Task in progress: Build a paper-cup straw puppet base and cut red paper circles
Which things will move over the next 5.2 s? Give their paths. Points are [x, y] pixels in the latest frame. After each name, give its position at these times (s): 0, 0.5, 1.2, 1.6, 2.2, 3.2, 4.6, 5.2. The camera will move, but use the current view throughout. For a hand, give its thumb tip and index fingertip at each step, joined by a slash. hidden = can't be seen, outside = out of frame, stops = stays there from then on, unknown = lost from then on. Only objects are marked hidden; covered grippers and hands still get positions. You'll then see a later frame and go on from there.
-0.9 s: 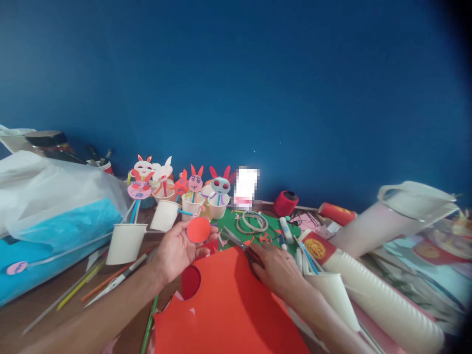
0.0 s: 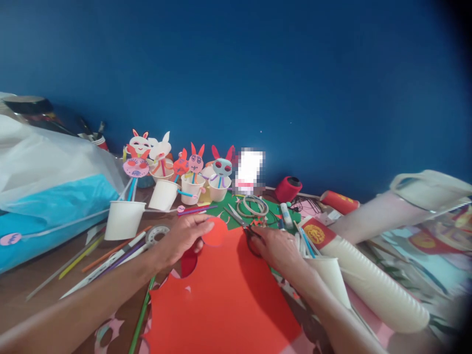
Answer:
red paper circle: [215, 232] [224, 255] [220, 273] [228, 272] [228, 272] hidden hidden hidden
clear tape roll: [157, 236] [157, 236] [159, 237] [160, 238] [220, 271] stops
left hand: [215, 224]/[217, 228] [224, 256]/[226, 249] [177, 235]/[185, 237] [157, 247]/[171, 231] [209, 285]/[222, 253] [210, 287]/[217, 257] [208, 296]/[221, 283] [202, 289]/[228, 282]
right hand: [257, 238]/[253, 235] [221, 276]/[221, 236] [213, 304]/[212, 258] [218, 299]/[218, 254] [233, 295]/[241, 242] [228, 289]/[227, 254] [227, 288]/[224, 259] [244, 267]/[239, 252]

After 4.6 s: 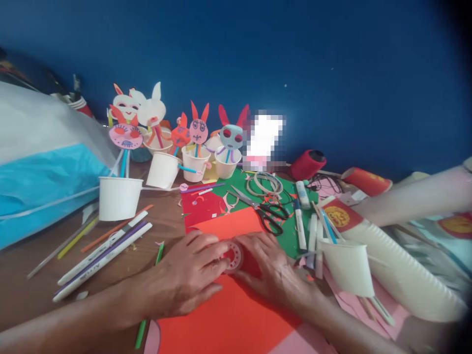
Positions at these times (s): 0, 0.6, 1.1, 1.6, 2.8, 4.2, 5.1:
white marker with blue cap: [300, 229] [300, 229] [300, 229] hidden [300, 220] [267, 236] [296, 215]
left hand: [217, 281]/[231, 267] [209, 272]/[239, 266] [203, 271]/[242, 268] [209, 266]/[235, 263] [219, 263]/[233, 269] [217, 262]/[232, 250] [210, 247]/[221, 240]
right hand: [237, 271]/[234, 242] [256, 250]/[251, 235] [271, 236]/[266, 232] [285, 205]/[275, 205] [306, 229]/[313, 234] [280, 229]/[278, 228] [269, 222]/[269, 223]

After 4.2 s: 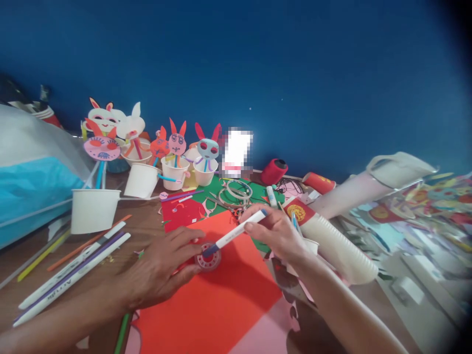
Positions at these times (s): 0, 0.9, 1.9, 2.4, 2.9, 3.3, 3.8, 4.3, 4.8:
white marker with blue cap: [236, 232] [259, 213] [226, 248] [224, 258] [225, 257] [223, 256] [222, 243] [223, 240] [220, 251]
left hand: [195, 260]/[208, 248] [190, 248]/[200, 241] [207, 267]/[204, 250] [207, 270]/[207, 248] [207, 271]/[206, 246] [205, 271]/[203, 249] [206, 270]/[203, 250] [202, 269]/[203, 249] [206, 267]/[202, 252]
right hand: [244, 224]/[244, 225] [237, 220]/[238, 221] [216, 254]/[216, 253] [213, 259]/[211, 257] [214, 258]/[211, 259] [213, 256]/[215, 261] [213, 251]/[213, 255] [210, 248]/[212, 250] [212, 251]/[213, 257]

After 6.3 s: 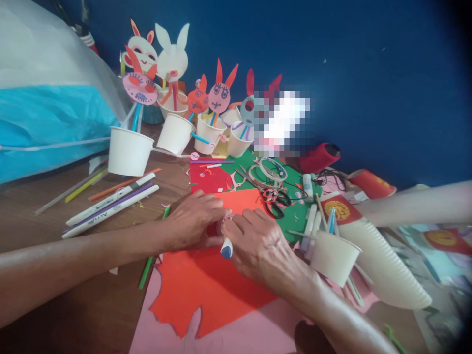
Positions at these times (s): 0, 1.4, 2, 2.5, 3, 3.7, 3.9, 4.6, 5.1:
clear tape roll: [226, 225] [231, 227] [237, 227] [237, 227] [237, 227] [237, 227] [237, 227] [233, 212] [217, 186]
white marker with blue cap: [227, 246] [257, 205] [268, 188] [252, 196] [243, 202] [239, 208] [243, 200] [273, 203] [283, 220]
left hand: [221, 233]/[228, 219] [227, 239]/[228, 217] [215, 217]/[222, 196] [213, 191]/[213, 193] [213, 189]/[220, 198] [221, 195]/[225, 203] [227, 196]/[231, 200] [228, 219]/[234, 197] [216, 193]/[218, 177]
right hand: [235, 236]/[230, 238] [252, 201]/[250, 209] [305, 178]/[286, 184] [274, 188]/[269, 194] [257, 199]/[256, 200] [244, 203]/[246, 210] [260, 190]/[256, 200] [275, 202]/[273, 194] [230, 244]/[231, 209]

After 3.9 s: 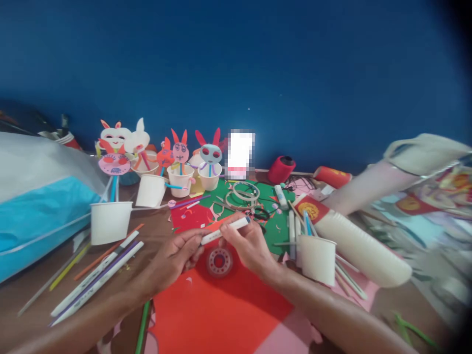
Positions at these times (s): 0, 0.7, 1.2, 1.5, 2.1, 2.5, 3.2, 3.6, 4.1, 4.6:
red paper circle: hidden hidden [220, 259] [218, 260] [210, 249] [210, 244] [212, 246] [221, 256] [213, 258] [213, 247]
clear tape roll: [219, 261] [211, 248] [191, 230] [193, 234] [198, 236] [198, 236] [198, 236] [198, 236] [198, 236] [195, 240]
white marker with blue cap: [225, 230] [254, 225] [268, 239] stops
left hand: [202, 236]/[211, 236] [209, 256]/[212, 232] [192, 236]/[194, 219] [193, 245]/[196, 222] [204, 253]/[201, 262] [205, 246]/[197, 257] [206, 250]/[206, 256] [193, 258]/[194, 268] [214, 271]/[218, 242] [203, 243]/[205, 234]
right hand: [224, 223]/[226, 232] [245, 227]/[244, 219] [220, 280]/[215, 243] [224, 269]/[221, 253] [231, 251]/[218, 257] [220, 233]/[221, 248] [220, 235]/[223, 246] [230, 246]/[228, 251] [218, 245]/[220, 251] [223, 237]/[225, 242]

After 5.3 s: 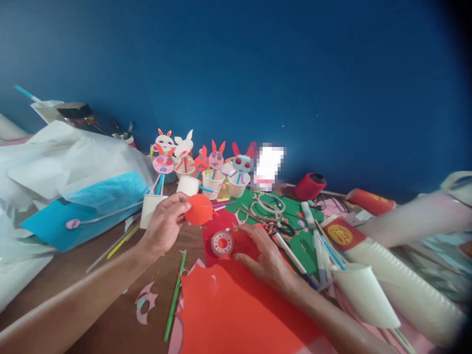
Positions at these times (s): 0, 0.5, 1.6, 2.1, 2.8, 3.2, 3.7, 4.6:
red paper circle: [198, 209] [209, 215] [225, 230] [220, 230] [217, 235] stops
clear tape roll: [223, 243] [234, 244] [226, 221] stops
large red paper sheet: [243, 303] [244, 302] [248, 300] [258, 296] stops
left hand: [192, 204]/[188, 207] [206, 210]/[204, 204] [219, 230]/[213, 240] [215, 228]/[210, 234] [210, 258]/[207, 268] [210, 267]/[209, 270] [216, 265]/[219, 269] [217, 267]/[213, 279]
right hand: [237, 256]/[238, 230] [235, 258]/[237, 230] [241, 308]/[235, 274] [258, 286]/[245, 267] [258, 281]/[247, 272] [256, 279]/[247, 271] stops

